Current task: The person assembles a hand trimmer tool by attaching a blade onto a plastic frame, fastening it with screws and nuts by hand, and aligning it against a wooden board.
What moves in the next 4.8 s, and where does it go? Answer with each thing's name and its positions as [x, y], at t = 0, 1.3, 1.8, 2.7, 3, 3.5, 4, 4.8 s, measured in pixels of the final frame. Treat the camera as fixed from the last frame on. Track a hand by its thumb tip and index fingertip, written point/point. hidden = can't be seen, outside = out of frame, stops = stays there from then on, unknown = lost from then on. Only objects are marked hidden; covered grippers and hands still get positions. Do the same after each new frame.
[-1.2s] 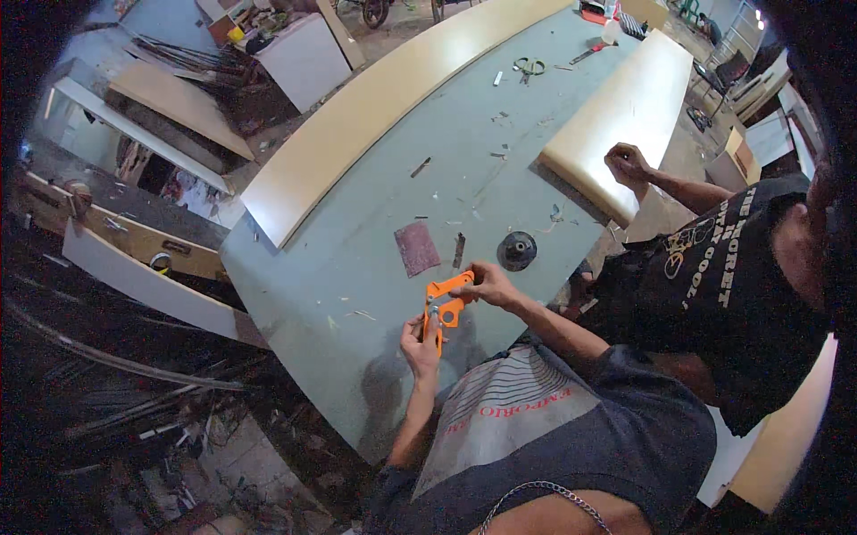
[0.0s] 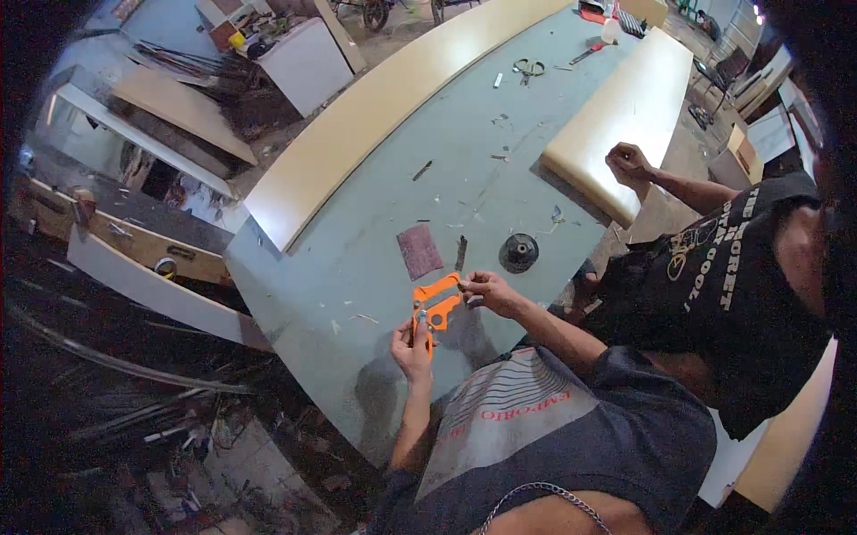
orange plastic hand trimmer frame: [433, 306] [455, 320] [445, 305] [446, 304] [445, 305] [450, 305] [446, 307] [424, 318]
left hand: [421, 322]/[417, 321] [457, 322]/[451, 312] [451, 319]/[442, 309] [449, 326]/[436, 312] [449, 327]/[437, 313] [453, 328]/[442, 314] [446, 331]/[435, 317] [430, 340]/[415, 329]
right hand: [463, 282]/[466, 287] [462, 301]/[459, 291] [467, 303]/[457, 290] [467, 306]/[470, 303] [469, 316]/[458, 292] [470, 307]/[460, 287] [472, 305]/[465, 291] [515, 315]/[511, 308]

